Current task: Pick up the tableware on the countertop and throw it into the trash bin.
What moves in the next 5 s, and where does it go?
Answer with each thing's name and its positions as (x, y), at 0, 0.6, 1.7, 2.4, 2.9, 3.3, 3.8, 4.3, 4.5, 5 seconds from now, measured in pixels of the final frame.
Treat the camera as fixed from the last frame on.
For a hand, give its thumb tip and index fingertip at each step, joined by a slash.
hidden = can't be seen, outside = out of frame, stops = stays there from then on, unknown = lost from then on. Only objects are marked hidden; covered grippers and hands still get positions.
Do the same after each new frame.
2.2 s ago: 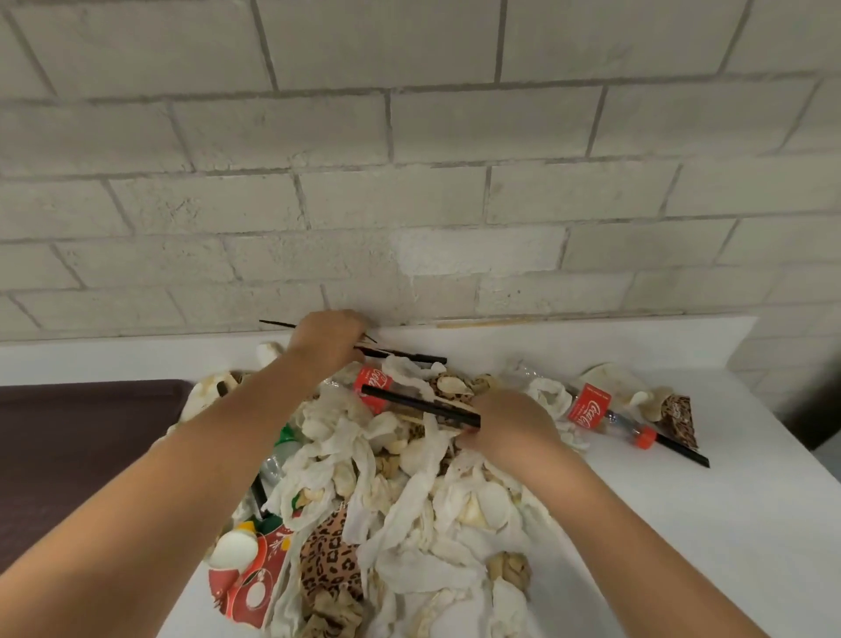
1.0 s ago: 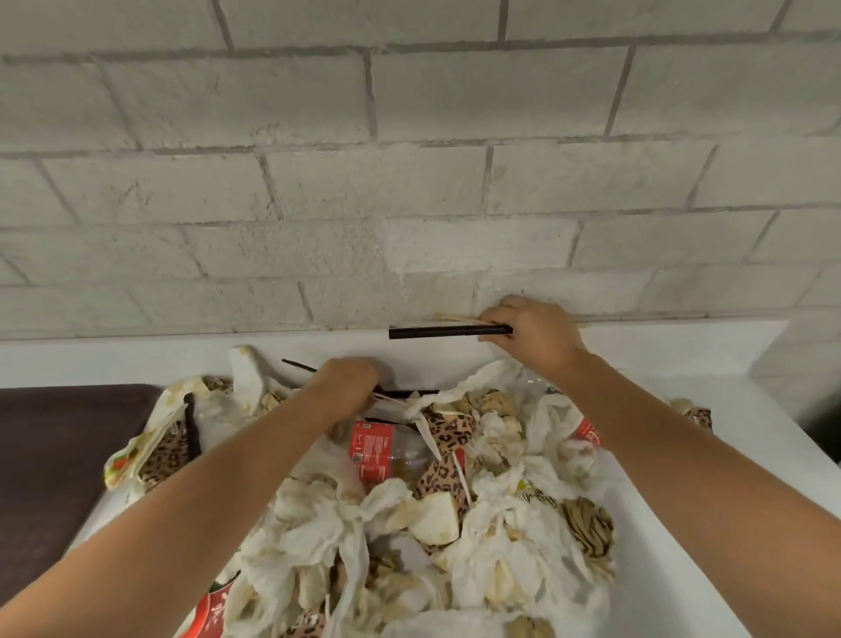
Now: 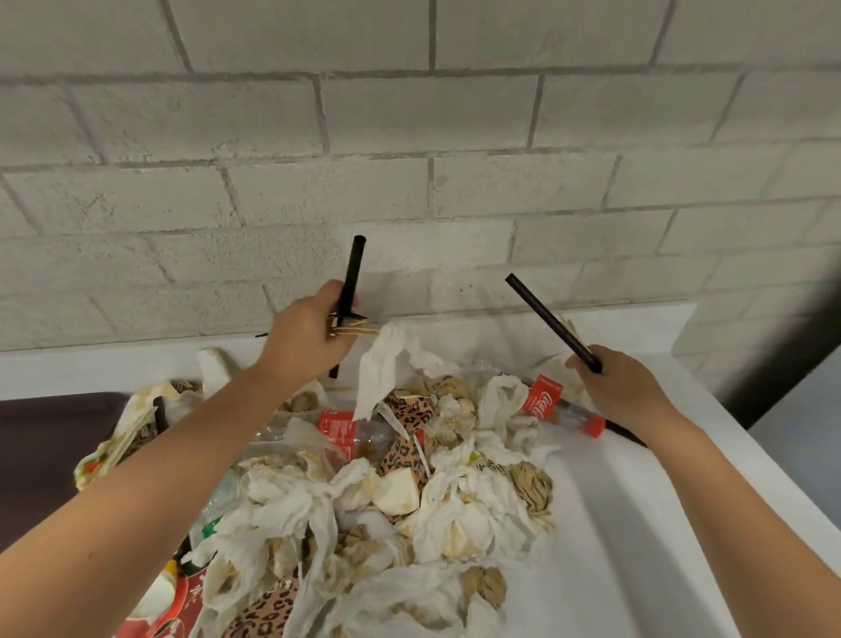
bunch of black cutlery, straws and wooden stirrers: (342, 316) (319, 342) (301, 355) (104, 366) (91, 446) (141, 456) (105, 461) (135, 469) (159, 461) (88, 460)
bunch of black straws, wooden stirrers and a white utensil: (565, 335) (604, 407) (451, 309) (314, 377) (324, 387) (326, 387) (328, 397) (343, 377) (351, 353) (379, 279)
left hand: (361, 319)/(351, 305) (328, 342)/(318, 342) (321, 361)/(318, 348) (150, 342)/(148, 369) (135, 436)/(124, 458) (167, 453)/(164, 479) (143, 440)/(153, 460) (165, 470)/(158, 494) (174, 476)/(177, 492) (125, 442)/(122, 464)
right hand: (581, 362)/(567, 366) (598, 435)/(622, 452) (442, 327)/(433, 342) (339, 392)/(345, 384) (347, 399)/(356, 397) (356, 401)/(360, 400) (359, 413)/(363, 409) (365, 391)/(378, 395) (357, 372)/(377, 379) (362, 309)/(367, 324)

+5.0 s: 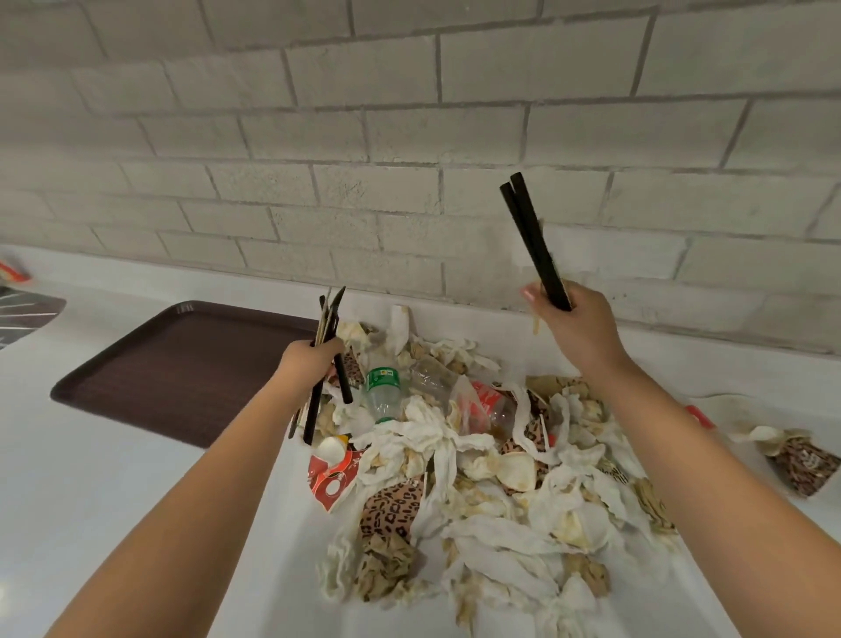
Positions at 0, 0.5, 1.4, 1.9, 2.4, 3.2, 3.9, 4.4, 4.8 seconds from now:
bunch of black cutlery, straws and wooden stirrers: (323, 350) (247, 349) (422, 452) (416, 449) (492, 389) (495, 389) (418, 342) (322, 359) (262, 397)
bunch of black straws, wooden stirrers and a white utensil: (545, 266) (494, 335) (591, 460) (612, 440) (623, 356) (556, 353) (656, 364) (455, 412) (479, 379)
left hand: (343, 346)/(339, 360) (266, 346)/(265, 350) (424, 486)/(439, 423) (416, 468)/(421, 447) (493, 416)/(509, 382) (490, 403)/(494, 373) (439, 368)/(427, 359) (356, 361)/(330, 379) (300, 388)/(271, 418)
right hand: (526, 287)/(526, 301) (480, 365)/(465, 358) (538, 457)/(557, 462) (597, 469)/(606, 481) (612, 369)/(626, 400) (570, 368)/(573, 370) (630, 381)/(635, 407) (462, 435)/(466, 434) (469, 399)/(482, 409)

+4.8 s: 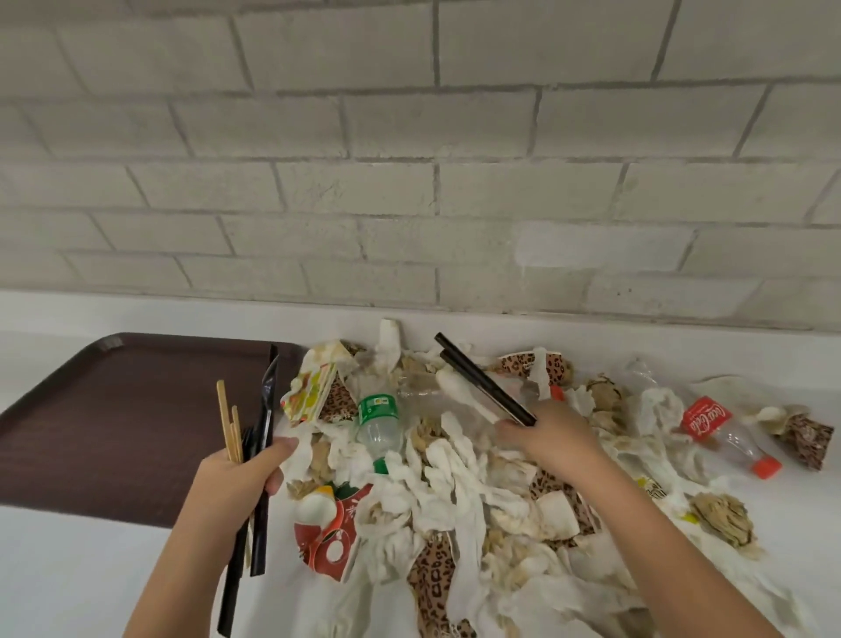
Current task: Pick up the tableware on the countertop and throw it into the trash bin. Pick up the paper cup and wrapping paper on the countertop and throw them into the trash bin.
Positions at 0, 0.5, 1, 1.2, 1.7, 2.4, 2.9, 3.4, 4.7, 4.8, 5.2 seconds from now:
bunch of black cutlery, straws and wooden stirrers: (254, 460) (236, 493) (336, 636) outside hidden outside outside outside outside stops
bunch of black straws, wooden stirrers and a white utensil: (502, 397) (571, 430) outside outside hidden outside outside outside outside stops
left hand: (299, 439)/(270, 487) (291, 468)/(252, 527) (415, 618)/(371, 631) outside unknown
right hand: (495, 422)/(509, 431) (547, 461)/(560, 468) outside outside unknown

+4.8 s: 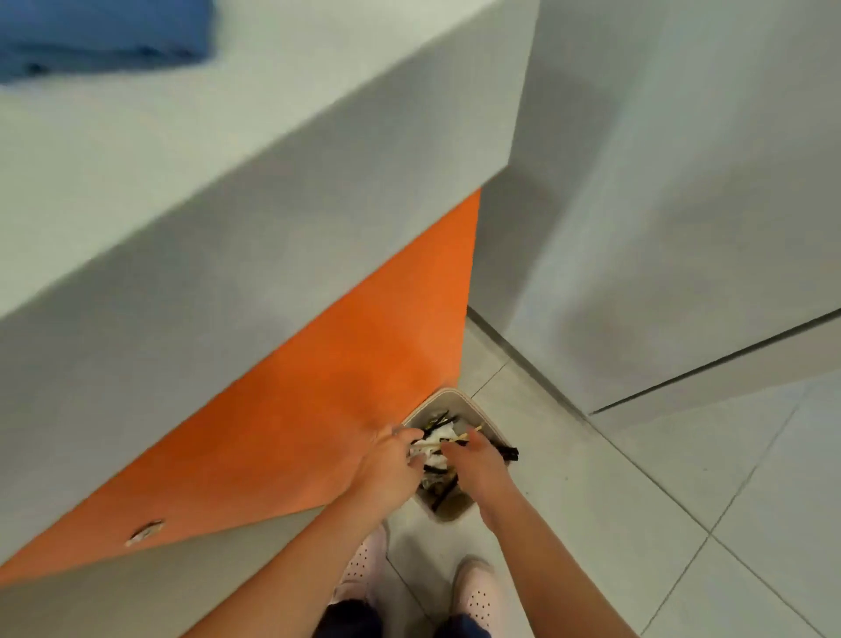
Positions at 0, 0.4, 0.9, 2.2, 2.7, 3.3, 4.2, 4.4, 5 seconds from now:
crushed leopard-print paper cup: outside outside outside outside hidden hidden (394, 442) hidden hidden
crushed white paper cup: outside outside outside outside outside (142, 50) (411, 440) stops
left hand: (423, 450)/(427, 426) outside unknown
right hand: (440, 441)/(457, 426) (96, 209)/(50, 252) unknown

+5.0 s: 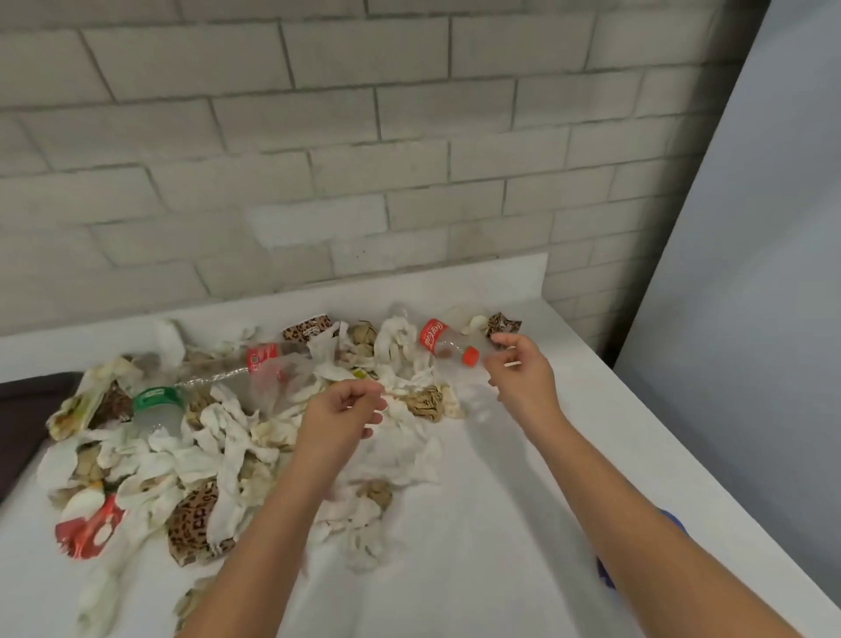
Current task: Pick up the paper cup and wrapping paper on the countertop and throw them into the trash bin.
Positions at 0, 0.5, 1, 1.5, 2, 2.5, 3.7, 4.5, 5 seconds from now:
crushed leopard-print paper cup: (502, 326) (506, 338) (577, 382) outside outside outside hidden hidden hidden
crushed white paper cup: (460, 320) (471, 307) (552, 419) outside outside outside stops
crushed leopard-print paper cup: (195, 522) hidden hidden hidden hidden hidden (194, 521) (150, 464) (273, 492)
fruit-print wrapping paper: (356, 404) (356, 404) (356, 404) (356, 404) (356, 404) (356, 404) (356, 404) (343, 387) (420, 444)
left hand: (373, 395)/(383, 392) (467, 313)/(470, 291) (497, 315)/(510, 301) outside outside outside (202, 517)/(178, 482) (162, 454)/(162, 427) (272, 451)/(283, 436)
right hand: (485, 355)/(490, 339) (497, 347)/(494, 343) (563, 381)/(585, 387) outside outside outside (300, 442)/(289, 436) (355, 399)/(354, 373) (458, 436)/(447, 399)

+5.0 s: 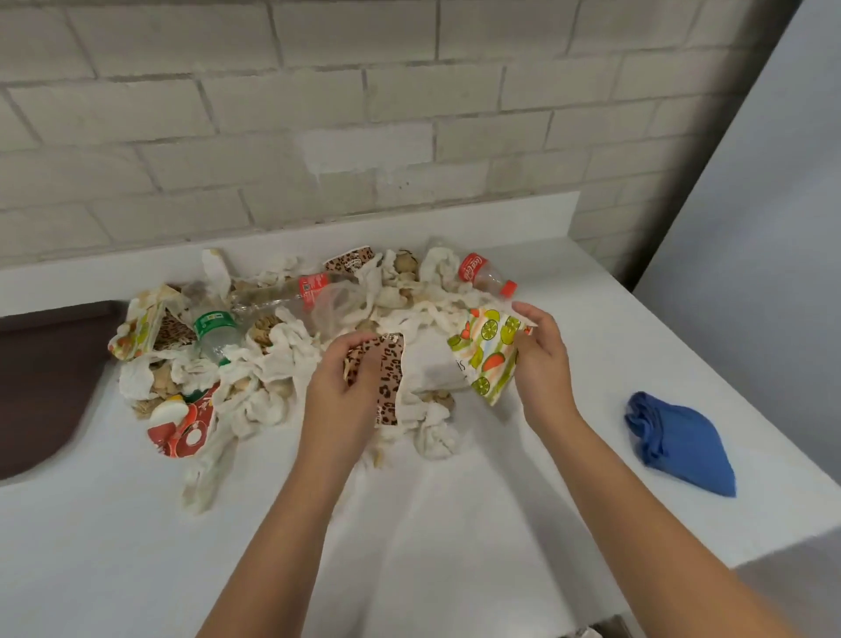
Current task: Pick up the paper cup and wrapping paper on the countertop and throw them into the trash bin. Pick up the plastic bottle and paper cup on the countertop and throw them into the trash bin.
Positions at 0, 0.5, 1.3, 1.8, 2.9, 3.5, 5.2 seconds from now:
crushed leopard-print paper cup: (380, 375) (616, 564) outside stops
fruit-print wrapping paper: (489, 345) (745, 610) outside outside stops
clear Coca-Cola bottle with red label: (309, 291) (309, 291) (309, 291) (309, 291) (313, 286) (333, 233) (575, 637)
clear Coca-Cola bottle with red label: (473, 268) (473, 268) (473, 268) (473, 268) (475, 267) (621, 347) outside
left hand: (375, 342)/(383, 329) (740, 609)/(767, 591) outside (681, 637)/(679, 615) (308, 309)/(315, 269) (373, 273)/(321, 223) outside/(557, 633)
right hand: (521, 338)/(511, 307) outside outside (685, 614)/(671, 625) (486, 286)/(499, 279) (695, 346)/(695, 349) outside

